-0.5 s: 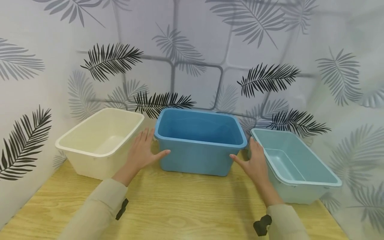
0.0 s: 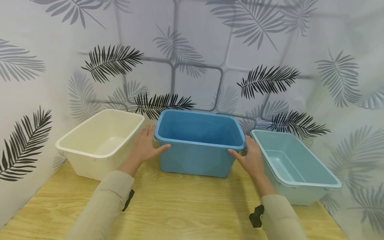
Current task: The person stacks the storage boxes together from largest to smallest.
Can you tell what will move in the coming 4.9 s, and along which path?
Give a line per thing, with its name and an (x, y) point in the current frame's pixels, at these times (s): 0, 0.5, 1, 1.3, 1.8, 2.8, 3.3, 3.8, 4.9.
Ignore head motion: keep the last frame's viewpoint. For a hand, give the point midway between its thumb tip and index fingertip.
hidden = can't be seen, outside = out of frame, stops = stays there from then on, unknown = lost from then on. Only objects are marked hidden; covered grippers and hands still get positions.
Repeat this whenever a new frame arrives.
blue plastic storage box: (199, 143) (199, 143) (199, 143) (199, 143) (199, 143) (199, 147) (198, 147) (198, 149) (197, 151)
right hand: (235, 142) (233, 140) (233, 141) (233, 141) (233, 142) (233, 145) (233, 147) (233, 148) (234, 152)

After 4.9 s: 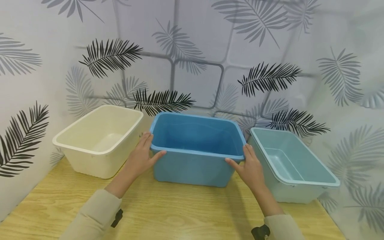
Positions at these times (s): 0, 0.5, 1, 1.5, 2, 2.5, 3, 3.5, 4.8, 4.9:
blue plastic storage box: (197, 149) (197, 150) (196, 152) (196, 153) (195, 154) (195, 156) (195, 157) (194, 158) (194, 162) (194, 162)
right hand: (233, 150) (233, 152) (233, 154) (233, 156) (233, 158) (233, 159) (233, 160) (233, 161) (234, 165) (235, 165)

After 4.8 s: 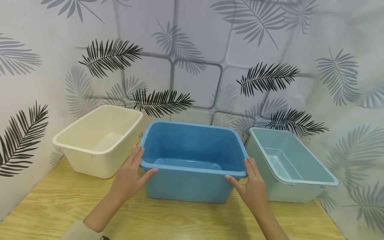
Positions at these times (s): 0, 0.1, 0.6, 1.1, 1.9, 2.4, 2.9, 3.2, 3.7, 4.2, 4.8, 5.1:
left hand: (155, 156) (155, 156) (155, 157) (154, 157) (176, 161) (208, 169) (239, 180) (256, 185) (270, 188) (267, 182) stops
right hand: (233, 164) (233, 165) (234, 166) (234, 166) (243, 167) (256, 171) (269, 178) (276, 180) (278, 180) (275, 180) stops

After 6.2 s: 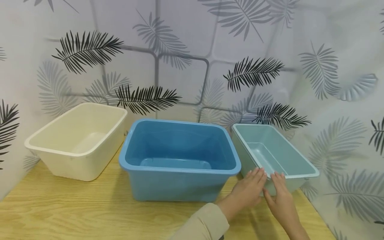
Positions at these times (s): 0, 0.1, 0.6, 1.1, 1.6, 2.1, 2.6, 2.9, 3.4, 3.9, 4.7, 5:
left hand: (259, 180) (259, 180) (261, 182) (263, 184) (263, 181) (257, 173) (258, 176) (259, 178) (263, 183) (253, 172) stops
right hand: (262, 178) (262, 178) (265, 179) (268, 179) (269, 180) (261, 177) (262, 179) (266, 180) (275, 182) (263, 178) (271, 180) (274, 180)

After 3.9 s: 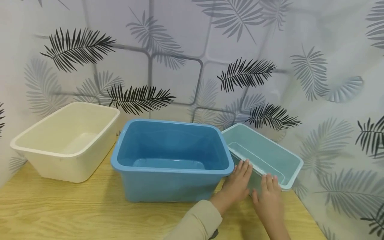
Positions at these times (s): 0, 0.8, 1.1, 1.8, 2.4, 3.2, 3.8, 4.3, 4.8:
pale teal plastic storage box: (258, 161) (260, 162) (261, 163) (265, 165) (266, 166) (268, 168) stops
left hand: (246, 172) (245, 170) (245, 172) (254, 179) (244, 171) (248, 176) (253, 178) (245, 168) (242, 171)
right hand: (255, 178) (263, 179) (266, 180) (275, 182) (276, 181) (283, 184) (288, 179) (285, 180) (288, 183)

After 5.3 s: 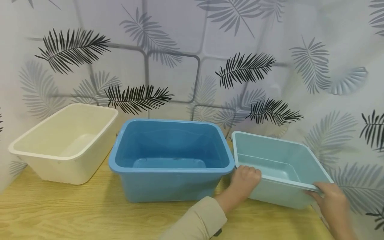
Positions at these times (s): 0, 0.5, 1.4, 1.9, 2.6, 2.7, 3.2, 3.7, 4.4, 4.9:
pale teal plastic storage box: (278, 170) (289, 169) (302, 151) (300, 142) (281, 135) (277, 134) (263, 132) (244, 128) (217, 123) (199, 122)
left hand: (248, 172) (256, 168) (260, 145) (257, 137) (239, 130) (236, 130) (226, 133) (210, 128) (188, 125) (171, 124)
right hand: (302, 183) (318, 183) (339, 166) (339, 156) (321, 145) (317, 144) (301, 141) (281, 136) (253, 130) (238, 127)

